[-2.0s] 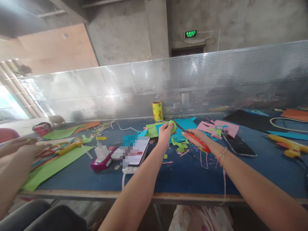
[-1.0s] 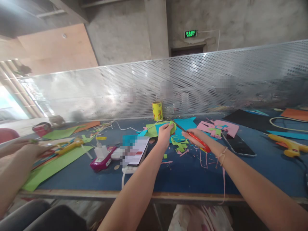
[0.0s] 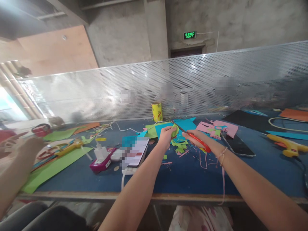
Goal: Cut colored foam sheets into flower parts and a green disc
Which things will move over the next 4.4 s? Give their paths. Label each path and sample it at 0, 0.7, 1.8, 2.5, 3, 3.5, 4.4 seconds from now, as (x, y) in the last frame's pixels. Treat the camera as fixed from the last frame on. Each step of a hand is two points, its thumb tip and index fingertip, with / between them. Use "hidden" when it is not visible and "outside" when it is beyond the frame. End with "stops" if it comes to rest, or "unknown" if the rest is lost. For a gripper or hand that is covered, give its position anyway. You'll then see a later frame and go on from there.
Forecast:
green foam disc: (174, 130) (175, 129) (176, 131) (181, 133) (182, 131) (181, 130) (178, 128)
scissors with red and yellow handles: (193, 137) (193, 135) (209, 138) (209, 138) (209, 138) (209, 138) (201, 139)
left hand: (179, 127)/(176, 131) (179, 126)/(177, 130) (187, 132)/(178, 131) (181, 134)/(184, 132) (182, 129)/(181, 131) (186, 133)/(183, 133) (180, 127)/(176, 132)
right hand: (181, 135)/(189, 140) (183, 131)/(190, 137) (184, 131)/(183, 133) (185, 134)/(185, 134) (187, 129)/(188, 130) (184, 133)/(184, 131) (200, 141)/(202, 139)

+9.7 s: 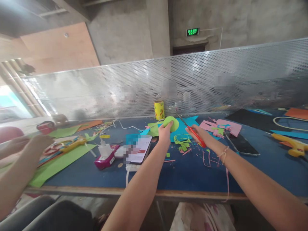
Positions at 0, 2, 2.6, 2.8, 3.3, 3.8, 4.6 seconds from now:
green foam disc: (171, 124) (173, 123) (173, 123) (172, 122) (175, 122) (186, 130) (173, 120)
scissors with red and yellow handles: hidden (193, 135) (194, 136) (193, 135) (193, 131) (196, 125) (191, 135)
left hand: (174, 121)/(172, 122) (176, 121)/(174, 121) (177, 121)/(174, 121) (177, 121)/(174, 121) (174, 123)/(173, 121) (188, 133)/(185, 130) (173, 119)/(173, 121)

